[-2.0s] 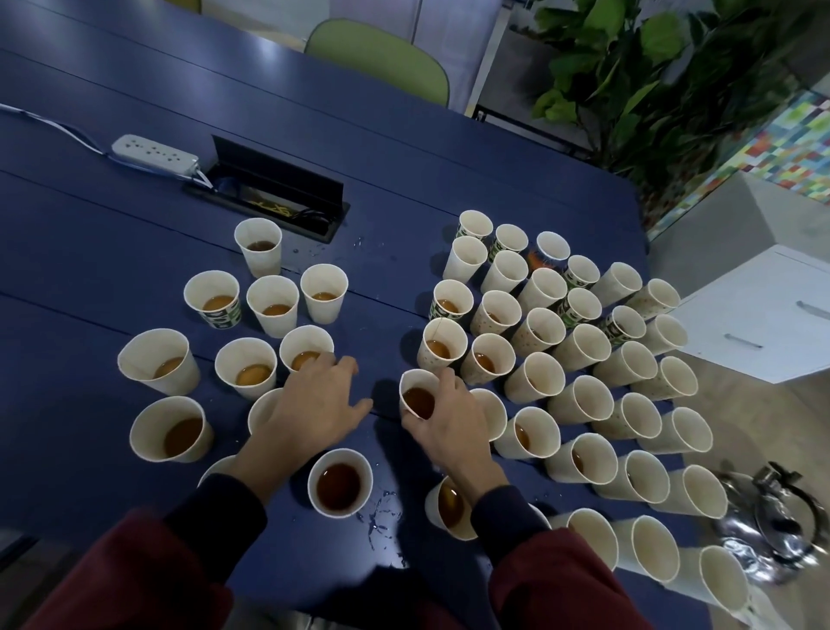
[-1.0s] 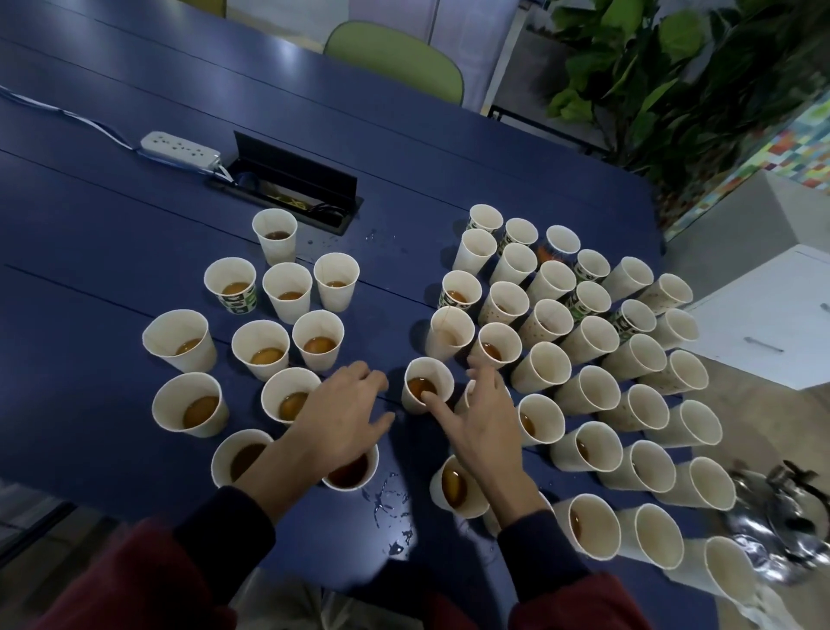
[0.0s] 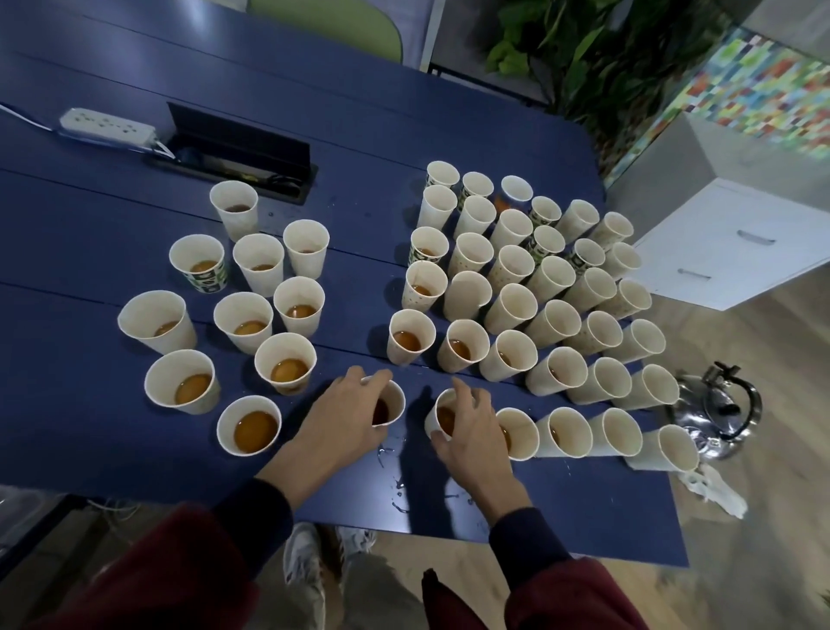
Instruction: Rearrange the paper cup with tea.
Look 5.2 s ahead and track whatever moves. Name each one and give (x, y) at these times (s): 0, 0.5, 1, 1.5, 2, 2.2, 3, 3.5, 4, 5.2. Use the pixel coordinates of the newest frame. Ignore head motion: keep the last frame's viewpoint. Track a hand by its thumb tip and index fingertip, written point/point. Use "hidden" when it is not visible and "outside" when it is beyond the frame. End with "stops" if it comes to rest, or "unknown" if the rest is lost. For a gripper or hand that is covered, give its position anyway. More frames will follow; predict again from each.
paper cup with dark tea: (384, 403) (406, 408) (401, 409) (401, 409) (401, 409) (401, 409) hidden hidden hidden hidden
white paper cup with tea: (306, 246) (306, 246) (306, 246) (306, 246) (306, 246) (306, 246) (314, 230) (380, 154) (397, 161) (392, 144)
white paper cup with tea: (259, 261) (259, 261) (259, 261) (259, 261) (259, 261) (259, 261) (288, 232) (321, 201) (329, 211) (334, 198)
left hand: (392, 423)/(392, 369) (424, 424)/(412, 369) (425, 375)/(408, 341) (380, 291)/(358, 271) (294, 244)/(275, 226) (274, 242)/(255, 216) (294, 242)/(285, 216) (328, 208)/(319, 186) (338, 215)/(330, 186) (343, 201)/(329, 170)
right hand: (432, 433)/(455, 377) (433, 433)/(451, 380) (439, 404)/(460, 357) (410, 313)/(415, 285) (326, 250)/(334, 223) (299, 246)/(312, 206) (304, 248)/(311, 221) (383, 164)/(386, 140) (399, 166)/(403, 146) (322, 226)/(338, 180)

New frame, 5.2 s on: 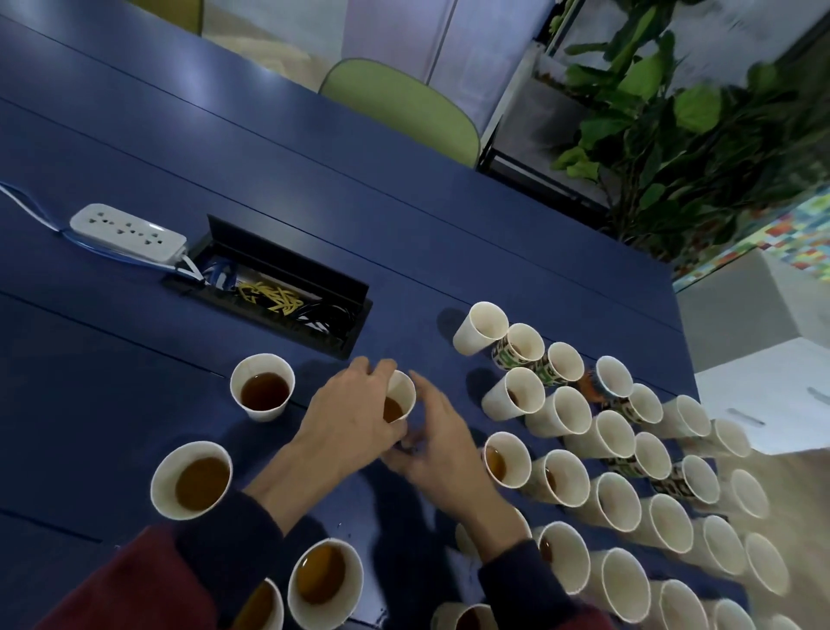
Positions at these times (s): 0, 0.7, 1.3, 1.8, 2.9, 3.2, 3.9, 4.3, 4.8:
white paper cup with tea: (481, 327) (481, 327) (480, 325) (466, 316) stops
white paper cup with tea: (396, 399) (448, 379) (464, 376) stops
white paper cup with tea: (263, 387) (263, 387) (263, 387) (274, 377) (329, 425) (419, 474) (441, 446) stops
white paper cup with tea: (324, 582) (324, 582) (324, 582) (324, 582) (324, 582) (324, 582) (324, 582) (341, 575) (343, 576)
left hand: (409, 414)/(395, 358) (383, 379)/(367, 342) (331, 390)/(301, 341) (301, 395)/(290, 368) (342, 446)/(327, 394) (427, 491)/(427, 421) (391, 538)/(366, 483) (359, 600)/(356, 524) (352, 601)/(356, 518)
right hand: (375, 452)/(405, 373) (437, 386)/(464, 374) (478, 322)/(511, 316) (462, 311)/(484, 302) (359, 482)/(397, 402) (375, 515)/(423, 415) (421, 457)/(450, 425) (420, 458)/(453, 433) (415, 463)/(458, 431)

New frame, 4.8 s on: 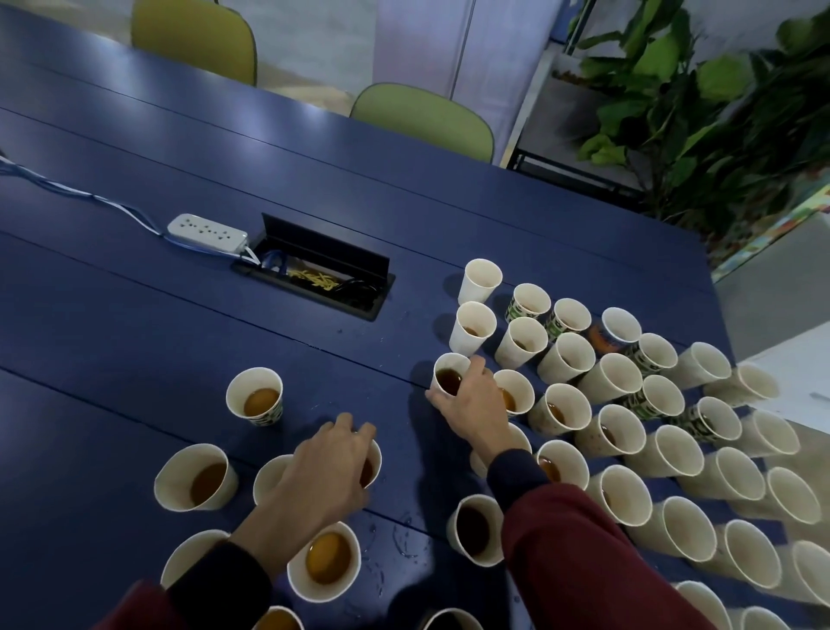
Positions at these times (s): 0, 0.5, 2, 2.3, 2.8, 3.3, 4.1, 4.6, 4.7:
white paper cup with tea: (366, 464) (368, 432) (429, 443) (427, 452) (427, 452) (427, 452) (430, 429) (433, 436) (433, 436)
left hand: (374, 483)/(376, 424) (386, 445)/(370, 402) (324, 471)/(338, 440) (320, 465)/(334, 437) (308, 459)/(311, 432) (303, 451)/(311, 430) (287, 454)/(287, 444) (269, 457)/(274, 451) (270, 450)/(272, 448)
right hand: (427, 391)/(465, 367) (384, 458)/(412, 402) (405, 435)/(462, 419) (432, 384)/(471, 361) (442, 379)/(456, 353) (406, 406)/(454, 379) (408, 445)/(438, 403) (337, 483)/(379, 431) (299, 509)/(342, 441)

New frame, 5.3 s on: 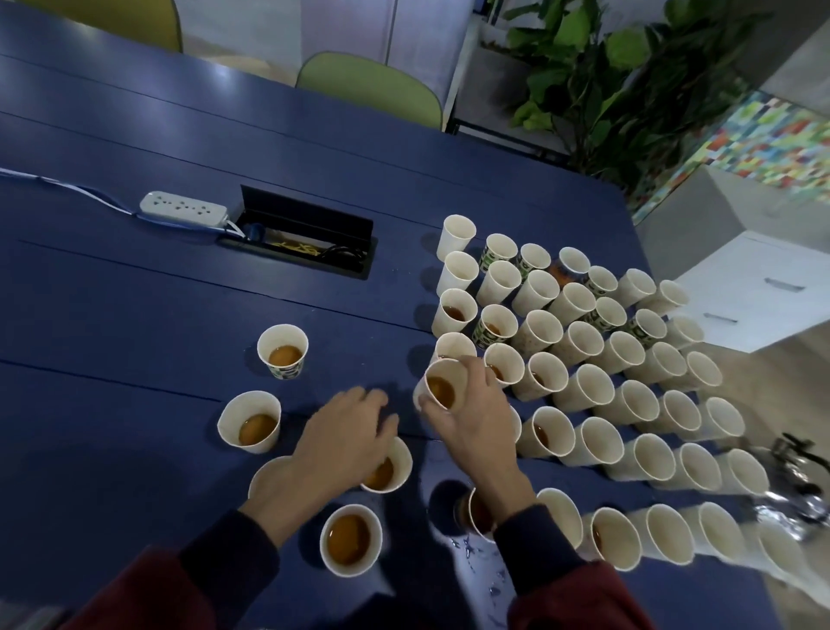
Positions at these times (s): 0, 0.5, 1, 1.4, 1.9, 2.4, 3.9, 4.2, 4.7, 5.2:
white paper cup with tea: (512, 426) (512, 426) (512, 426) (512, 426) (512, 426) (492, 428) (499, 429) stops
white paper cup with tea: (442, 387) (433, 413) (429, 417) (434, 418) (445, 417) stops
white paper cup with tea: (386, 465) (378, 448) (364, 433) (365, 429) (368, 435) (380, 441) (381, 430) (390, 416) (409, 438) (422, 480)
left hand: (397, 407)/(389, 393) (386, 465)/(394, 419) (379, 446)/(381, 395) (382, 443)/(384, 391) (384, 448)/(384, 396) (398, 454)/(398, 403) (401, 440)/(388, 393) (412, 415)/(389, 368) (431, 459)/(415, 397) (418, 464)/(417, 435)
right hand: (423, 392)/(453, 365) (417, 417)/(447, 394) (415, 422)/(443, 406) (421, 426)/(447, 389) (447, 438)/(485, 382) (481, 442)/(499, 400) (413, 435)/(428, 385) (373, 462)/(396, 403) (374, 461)/(436, 392) (401, 504)/(430, 439)

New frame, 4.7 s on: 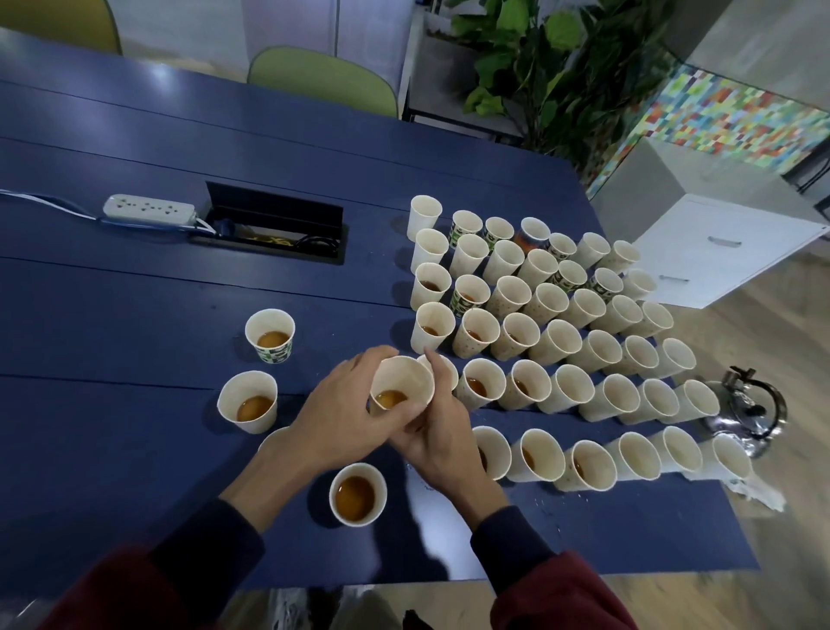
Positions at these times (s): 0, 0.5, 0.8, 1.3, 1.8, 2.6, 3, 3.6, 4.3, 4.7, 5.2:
white paper cup with tea: (401, 388) (414, 427) (419, 444) (419, 452) (422, 455) stops
green patterned paper cup with tea: (358, 495) (358, 495) (369, 485) (361, 493) (360, 497) (363, 448) (356, 382) (354, 281) (380, 202) (379, 213) (379, 216)
green patterned paper cup with tea: (270, 335) (270, 335) (270, 335) (270, 335) (270, 335) (270, 335) (270, 335) (281, 333) (297, 284) stops
left hand: (423, 399)/(402, 350) (412, 404)/(408, 386) (389, 490)/(371, 438) (376, 516)/(365, 458) (377, 519)/(362, 462) (392, 465)/(344, 396) (320, 346)/(291, 314) (286, 352)/(283, 305) (300, 284)/(295, 251) (309, 282)/(301, 249) (309, 282)/(299, 249)
right hand: (371, 412)/(421, 346) (400, 450)/(420, 391) (407, 471)/(428, 418) (414, 478)/(431, 433) (411, 484)/(434, 433) (339, 504)/(367, 404) (332, 404)/(361, 353) (332, 290)/(360, 263) (366, 202)/(392, 193) (365, 214)/(391, 204) (364, 221)/(396, 203)

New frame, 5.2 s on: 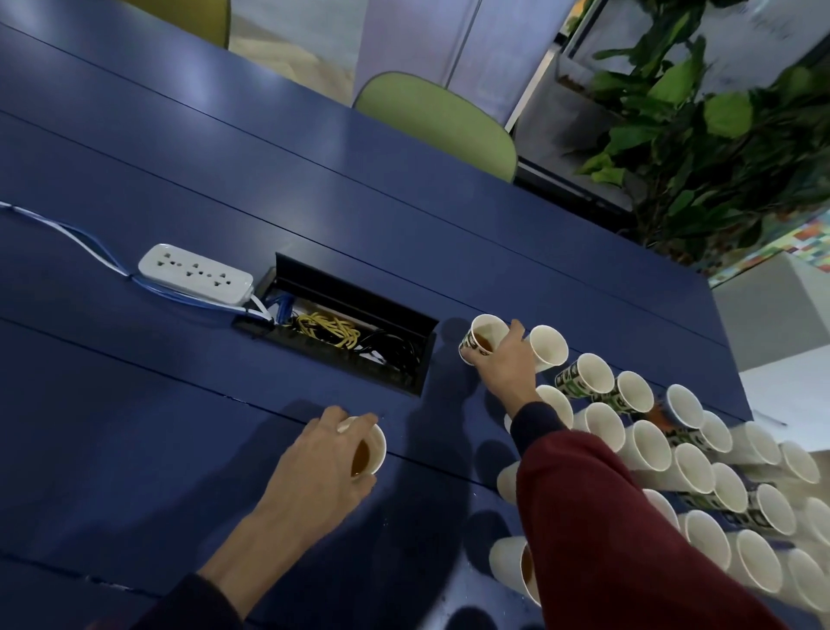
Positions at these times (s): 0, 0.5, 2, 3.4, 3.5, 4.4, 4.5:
green patterned paper cup with tea: (367, 448) (382, 453) (404, 537) (478, 391) (477, 390) (502, 477) (502, 477)
white paper cup with bent rim: outside outside outside (356, 447) (356, 446) (445, 533) (451, 559)
left hand: (380, 464)/(378, 403) (404, 481)/(373, 411) outside (360, 472)/(358, 411) (360, 472)/(358, 412) (469, 613)/(452, 517) outside/(459, 542)
right hand: (464, 348)/(510, 328) (367, 514)/(401, 425) (370, 562)/(423, 502) (456, 401)/(497, 378) (455, 403)/(503, 373) (395, 579)/(456, 509) (404, 596)/(469, 527)

